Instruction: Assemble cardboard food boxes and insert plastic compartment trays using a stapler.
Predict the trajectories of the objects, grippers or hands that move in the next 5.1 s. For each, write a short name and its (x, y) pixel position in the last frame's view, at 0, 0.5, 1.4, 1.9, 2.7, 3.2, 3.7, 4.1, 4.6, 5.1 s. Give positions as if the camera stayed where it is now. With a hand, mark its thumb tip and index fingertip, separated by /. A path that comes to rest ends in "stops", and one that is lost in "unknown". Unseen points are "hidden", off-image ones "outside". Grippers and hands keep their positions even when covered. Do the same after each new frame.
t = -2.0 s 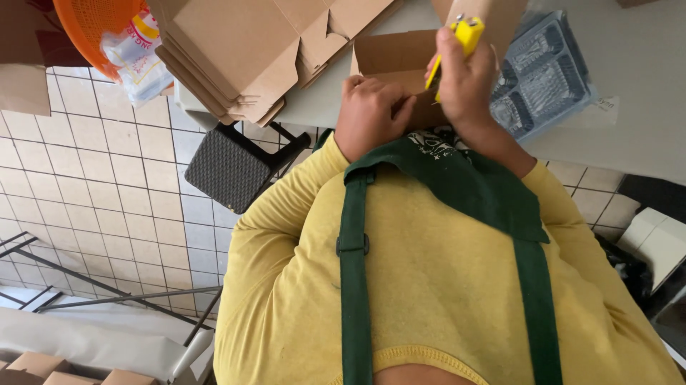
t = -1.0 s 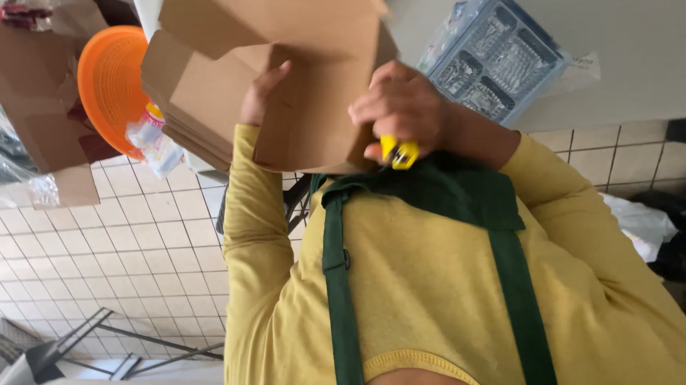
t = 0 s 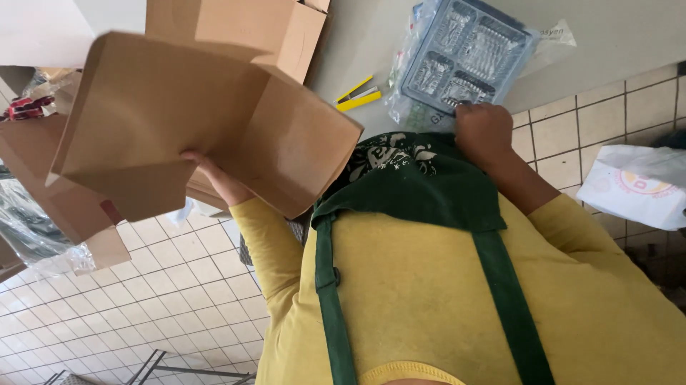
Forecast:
brown cardboard food box: (230, 123) (236, 114) (260, 86) (401, 23) outside stops
brown cardboard food box: (241, 24) (241, 24) (241, 24) (241, 24) (241, 24) (201, 112) (159, 188) (186, 193) (145, 258) (138, 221)
clear plastic compartment tray: (467, 58) (468, 61) (315, 105) hidden hidden hidden hidden hidden hidden hidden
left hand: (182, 159)/(195, 120) (192, 146)/(206, 105) (212, 99)/(238, 73) (307, 102)/(326, 74) (299, 112)/(276, 98) (276, 85)/(273, 87) (233, 114)/(235, 120) (242, 116)/(232, 108) (201, 179)/(157, 176) (227, 139)/(215, 149)
right hand: (463, 122)/(464, 118) (469, 111)/(469, 107) (376, 111)/(377, 64) (495, 8)/outside outside (406, 49)/(415, 15) (287, 98)/(258, 106) (290, 115)/(259, 110) (289, 133)/(271, 127) (262, 145)/(250, 124)

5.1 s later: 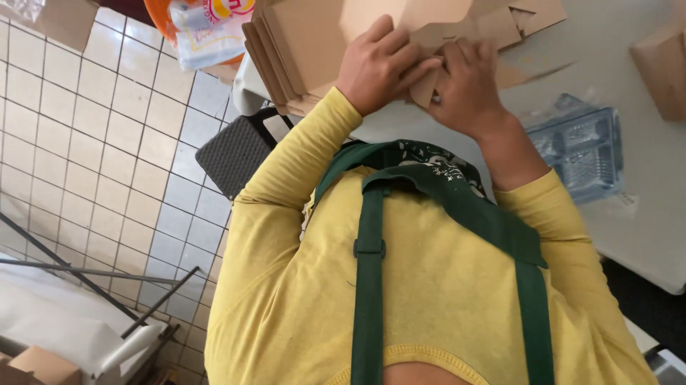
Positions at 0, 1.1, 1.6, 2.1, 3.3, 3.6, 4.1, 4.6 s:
yellow stapler: (467, 117) (467, 117) (475, 109) (484, 100) (509, 42) (480, 41) (484, 46) (455, 110)
brown cardboard food box: (429, 48) (415, 30) (439, 24) (438, 8) (416, 19) (406, 20) (415, 22) outside
left hand: (433, 59)/(412, 54) (406, 79)/(420, 67) (423, 81)/(430, 75) (420, 73)/(447, 46) (421, 106)/(441, 87) (408, 96)/(426, 81) (419, 102)/(432, 91) (359, 77)/(307, 23)
right hand: (415, 90)/(432, 65) (460, 84)/(472, 76) (461, 75)/(451, 55) (481, 115)/(490, 100) (501, 24)/(488, 43) (486, 21)/(474, 36) (478, 45)/(472, 39) (443, 115)/(469, 100)

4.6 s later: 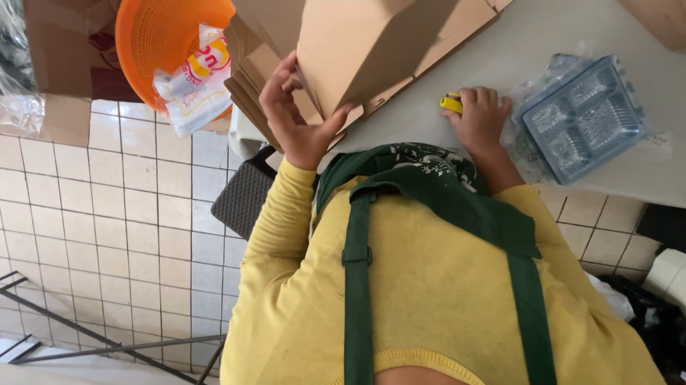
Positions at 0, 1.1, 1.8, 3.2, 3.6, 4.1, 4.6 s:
yellow stapler: (452, 104) hidden (466, 117) (515, 81) (502, 64) (462, 84) (457, 102)
brown cardboard food box: (364, 48) (412, 89) (414, 90) (434, 91) (427, 95) (424, 92) (379, 73)
left hand: (353, 106)/(292, 73) (373, 82)/(363, 81) (373, 102)/(389, 83) (433, 119)/(446, 100) (421, 118)/(418, 111) (427, 128)/(421, 126) (406, 125)/(402, 123)
right hand: (442, 111)/(463, 90) (396, 123)/(405, 112) (462, 92)/(460, 82) (510, 67)/(505, 69) (479, 56)/(474, 72) (456, 76)/(449, 83) (450, 108)/(467, 87)

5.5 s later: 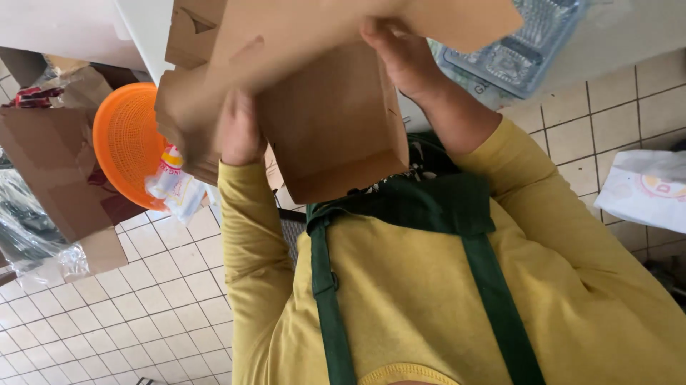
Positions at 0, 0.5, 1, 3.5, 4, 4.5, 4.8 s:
brown cardboard food box: (327, 91) (286, 70) (304, 75) outside stops
brown cardboard food box: (198, 37) (198, 37) (198, 37) (289, 76) (298, 72) (285, 88) (275, 120)
left hand: (257, 87)/(255, 47) (225, 69)/(252, 55) (255, 76)/(274, 58) (337, 61)/(336, 53) (302, 44)/(298, 39) (287, 134)/(256, 145) (294, 107)/(264, 100)
right hand: (362, 40)/(356, 43) (484, 96)/(500, 78) (508, 84)/(513, 83) outside (401, 34)/(384, 33) (378, 57)/(352, 45) (361, 90)/(337, 78)

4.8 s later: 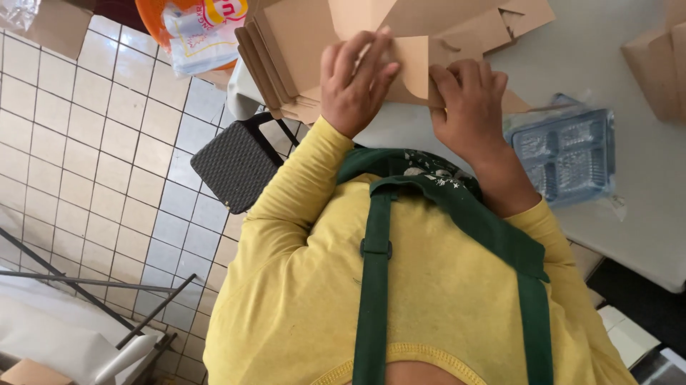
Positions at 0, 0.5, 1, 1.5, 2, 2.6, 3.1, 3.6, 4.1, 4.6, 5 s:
yellow stapler: (465, 115) (465, 115) (465, 115) (465, 115) (465, 115) (526, 94) (512, 52) (481, 57) (481, 56) (449, 107) (457, 103)
brown cardboard food box: (418, 53) (401, 58) (404, 36) (421, 53) (419, 49) (415, 47) (412, 40) (409, 42) (405, 41) (357, 18) (431, 44)
left hand: (390, 61)/(376, 32) (369, 43)/(358, 51) (388, 74)/(396, 46) (408, 96)/(412, 83) (408, 81)/(429, 54) (414, 99)/(445, 77) (411, 109)/(439, 89) (406, 102)/(422, 91) (405, 110)/(430, 94) (339, 72)/(297, 9) (362, 94)/(351, 33)
right hand: (438, 99)/(434, 72) (406, 95)/(408, 93) (408, 78)/(408, 76) (465, 87)/(470, 85) (489, 93)/(499, 79) (530, 79)/(525, 77) (498, 38)/(493, 54) (485, 39)/(474, 45) (476, 47)/(469, 48) (443, 113)/(462, 97) (453, 110)/(471, 68)

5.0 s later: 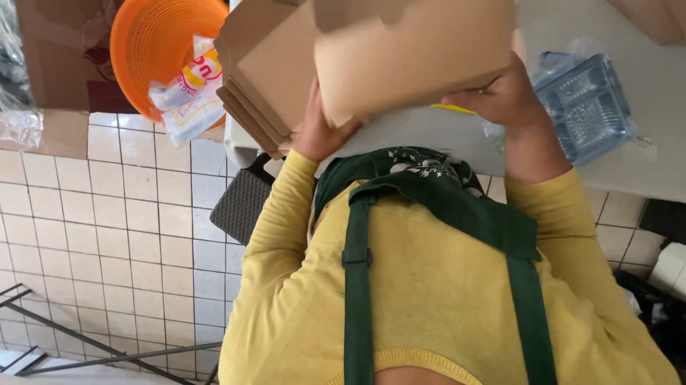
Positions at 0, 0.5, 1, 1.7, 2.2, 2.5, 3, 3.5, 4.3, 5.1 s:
yellow stapler: (454, 108) (454, 108) (454, 108) (454, 108) (449, 107) (448, 107) (446, 106) (495, 50) (457, 59) (506, 159)
brown cardboard food box: (413, 53) (389, 72) (401, 74) (408, 67) (415, 71) (411, 70) (414, 67) (423, 72) (418, 84) (387, 93)
left hand: (358, 116)/(333, 65) (346, 84)/(322, 74) (367, 85)/(349, 97) (373, 88)/(361, 82) (395, 102)/(396, 91) (408, 103)/(408, 98) (399, 90)/(405, 53) (429, 108)/(444, 79) (429, 116)/(424, 115) (354, 88)/(369, 85)
right hand: (452, 108)/(458, 63) (391, 108)/(392, 81) (381, 134)/(390, 99) (389, 107)/(383, 100) (439, 81)/(454, 66) (441, 77)/(436, 75) (451, 121)/(455, 97) (492, 31)/(478, 45) (438, 50)/(437, 68) (470, 146)/(495, 134)

